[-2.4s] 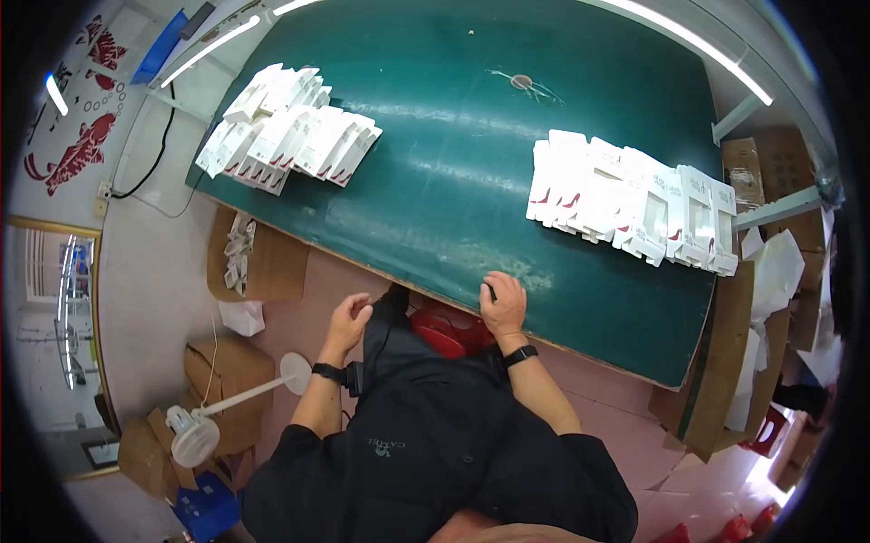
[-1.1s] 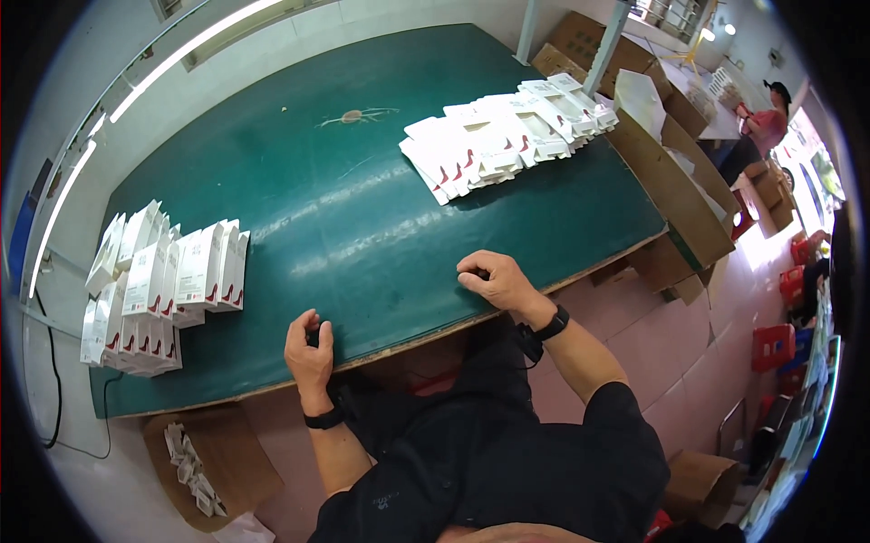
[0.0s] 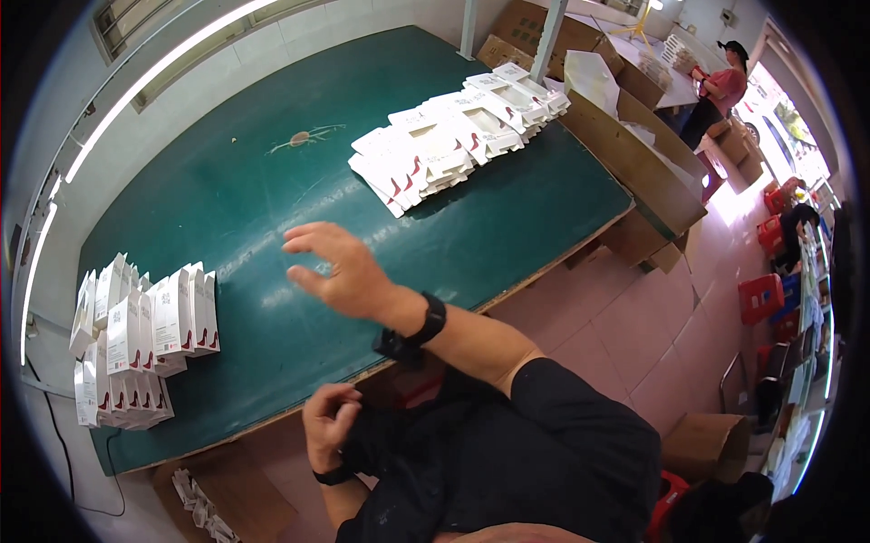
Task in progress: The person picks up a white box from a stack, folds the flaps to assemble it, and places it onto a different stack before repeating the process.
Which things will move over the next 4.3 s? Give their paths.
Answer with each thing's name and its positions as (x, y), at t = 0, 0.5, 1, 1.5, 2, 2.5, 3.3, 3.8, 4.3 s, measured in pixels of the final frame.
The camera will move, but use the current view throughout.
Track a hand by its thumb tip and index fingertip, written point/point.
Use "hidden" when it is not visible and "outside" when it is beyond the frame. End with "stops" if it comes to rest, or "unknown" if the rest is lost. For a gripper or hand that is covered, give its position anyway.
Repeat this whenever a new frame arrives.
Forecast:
white window box with red shoe print: (506, 99) (506, 99) (506, 99) (506, 99) (502, 101) (504, 101) (504, 99) (506, 99) (462, 104)
left hand: (354, 405)/(349, 387) (332, 397)/(326, 393) (361, 470)/(354, 468) (362, 436)/(350, 423) (361, 434)/(351, 421) (329, 399)/(326, 392) (329, 392)/(325, 387) (326, 393)/(323, 387) (327, 381)/(308, 362)
right hand: (294, 273)/(290, 250) (252, 427)/(236, 407) (421, 230)/(423, 217) (501, 146)/(504, 144) (515, 134)/(520, 138) (524, 120)/(525, 127) (519, 126)/(532, 122) (528, 121)/(536, 115) (515, 152)/(518, 136)

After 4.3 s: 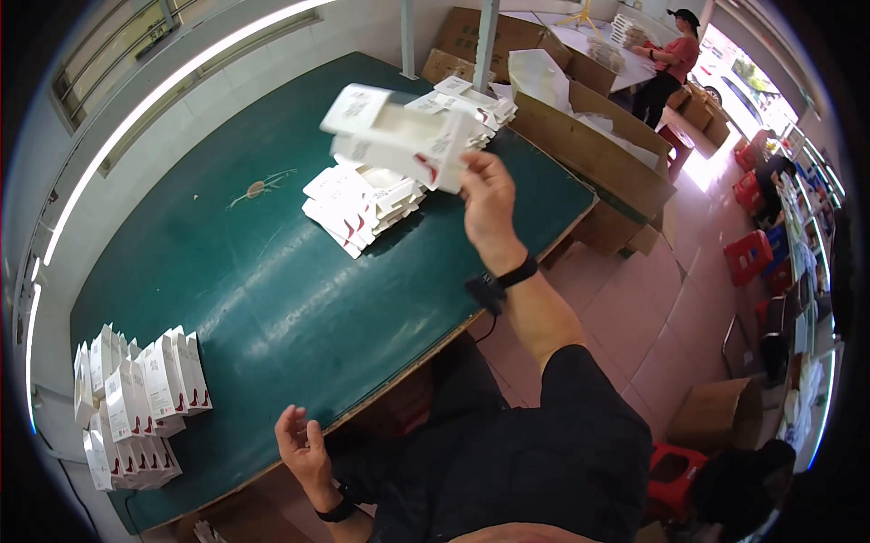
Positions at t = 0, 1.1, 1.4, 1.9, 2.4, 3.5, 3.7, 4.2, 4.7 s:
white window box with red shoe print: (401, 136) (253, 422) (252, 414) (236, 432) (225, 441) (224, 462) (234, 457) stops
left hand: (313, 423)/(293, 408) (322, 392)/(265, 370) (314, 395)/(253, 376) (299, 404)/(257, 380) (304, 405)/(253, 392) (302, 421)/(291, 405) (308, 421)/(300, 403) (302, 413)/(289, 396) (305, 411)/(281, 392)
right hand: (462, 175)/(462, 158) (311, 398)/(291, 342) (322, 377)/(304, 331) (315, 381)/(295, 339) (316, 363)/(299, 335) (309, 389)/(285, 366) (312, 397)/(293, 385) (311, 384)/(286, 370) (317, 389)/(295, 374)

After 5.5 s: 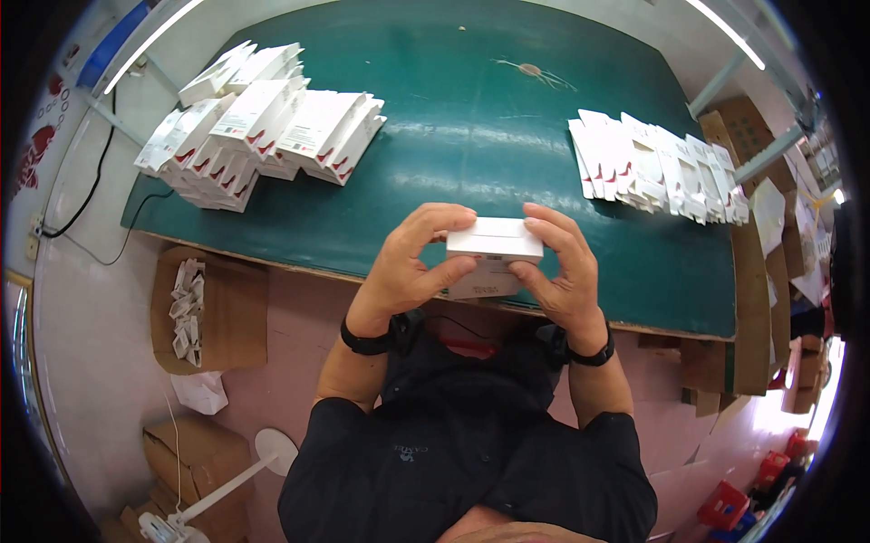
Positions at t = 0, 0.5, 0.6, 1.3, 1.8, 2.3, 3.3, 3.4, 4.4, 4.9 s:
white window box with red shoe print: (489, 254) (303, 130) (301, 131) (310, 185) (319, 177) (335, 166) (390, 145) (390, 145) (410, 158) (410, 158)
left hand: (471, 264)/(470, 221) (289, 167)/(279, 171) (291, 167)/(283, 177) (337, 221)/(303, 221) (351, 216)/(306, 204) (348, 208)/(313, 196) (369, 197)/(356, 175) (370, 198)/(357, 175) (407, 329)/(401, 314) (446, 329)/(446, 311)
right hand: (511, 264)/(524, 224) (518, 279)/(524, 255) (518, 282)/(522, 262) (521, 270)/(522, 257) (518, 275)/(519, 263) (511, 278)/(515, 266) (509, 279)/(513, 267) (509, 279)/(513, 267) (515, 268)/(516, 258) (497, 316)/(498, 278)

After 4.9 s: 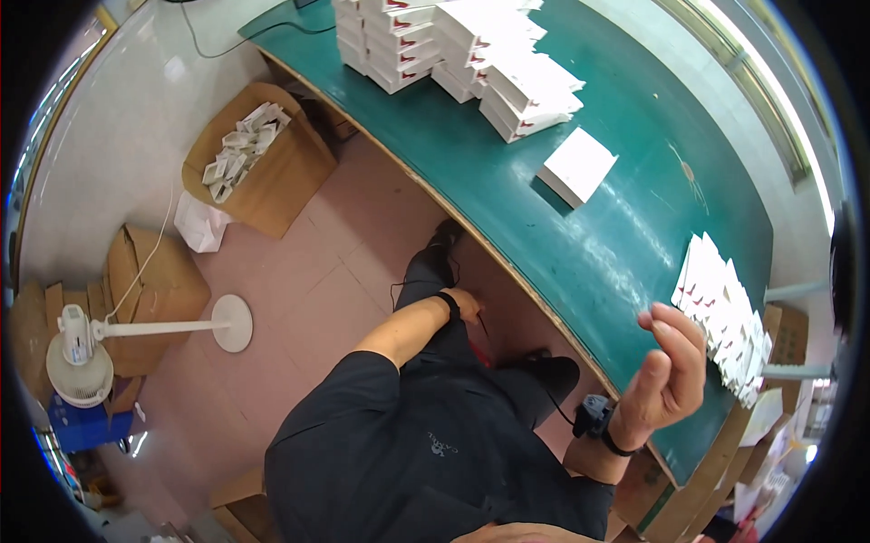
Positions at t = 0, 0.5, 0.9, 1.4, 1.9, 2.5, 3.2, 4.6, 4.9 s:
left hand: (477, 321)/(485, 306) (415, 288)/(410, 279) (420, 314)/(421, 304) (413, 322)/(415, 316) (412, 321)/(416, 316) (407, 324)/(412, 319) (408, 322)/(411, 316) (444, 272)/(441, 261) (483, 251)/(481, 237)
right hand: (654, 350)/(658, 321) (690, 353)/(689, 343) (651, 361)/(656, 355) (639, 358)/(645, 356) (638, 357)/(642, 357) (639, 355)/(643, 355) (637, 356)/(642, 356) (597, 374)/(602, 374) (552, 372)/(558, 371)

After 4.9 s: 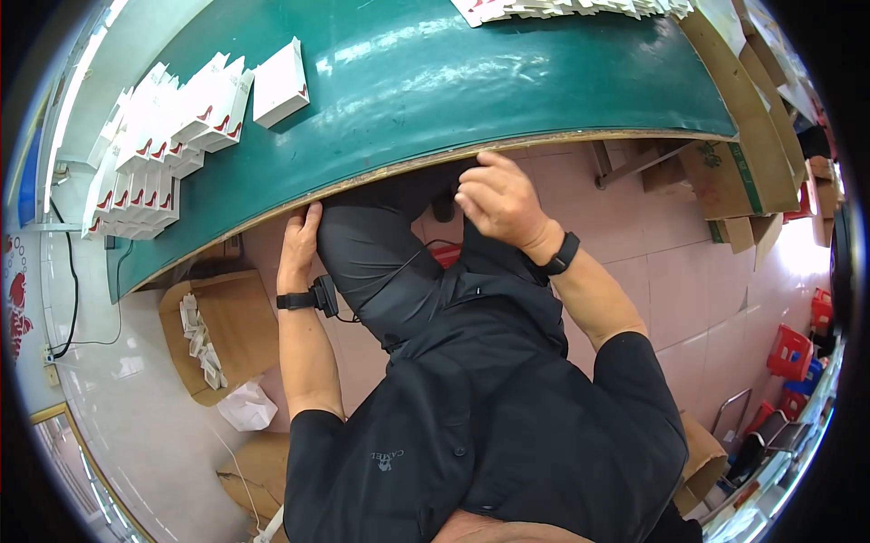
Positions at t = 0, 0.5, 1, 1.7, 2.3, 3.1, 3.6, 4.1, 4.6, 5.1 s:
white window box with red shoe print: hidden hidden hidden outside outside outside (448, 48) (393, 68) (402, 73) (434, 56)
left hand: (318, 205)/(317, 197) (314, 236)/(308, 216) (323, 219)/(321, 197) (369, 220)/(357, 212) (375, 181)/(377, 143) (446, 142)/(440, 114) (427, 94)/(403, 75) (395, 81)/(387, 75) (384, 82)/(403, 77) (387, 81)/(368, 59)
right hand: (462, 202)/(464, 195) (419, 154)/(418, 133) (465, 186)/(484, 175) (500, 173)/(505, 157) (569, 191)/(552, 177) (634, 4)/(634, 6) (520, 65)/(515, 60) (449, 96)/(447, 61) (469, 91)/(448, 57) (463, 71)/(458, 23)

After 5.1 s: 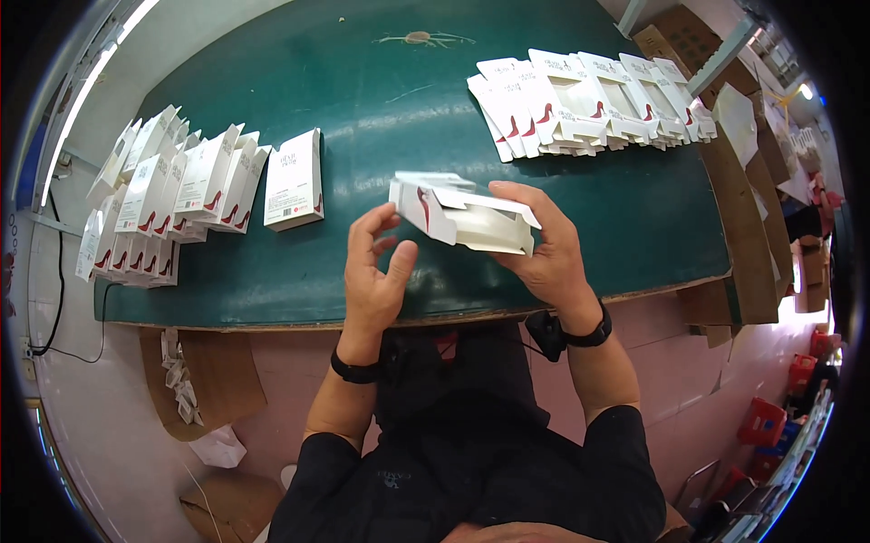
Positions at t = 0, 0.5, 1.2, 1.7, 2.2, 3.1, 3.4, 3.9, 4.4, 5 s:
white window box with red shoe print: (462, 213) (455, 221) (469, 222) (461, 230) (462, 248) (456, 253) (452, 255) (452, 245) stops
left hand: (412, 241)/(394, 201) (431, 260)/(393, 184) (439, 275)/(397, 197) (437, 276)/(404, 221) (440, 292)/(386, 229) (432, 290)/(452, 262) (440, 287)/(453, 249) (442, 268)/(443, 227) (445, 262)/(440, 216) (445, 273)/(446, 230)
right hand: (490, 243)/(497, 193) (491, 245)/(511, 179) (498, 243)/(518, 201) (501, 250)/(530, 198) (507, 266)/(536, 204) (490, 265)/(488, 215) (482, 267)/(474, 223) (482, 259)/(489, 210) (477, 255)/(480, 199) (478, 261)/(485, 217)

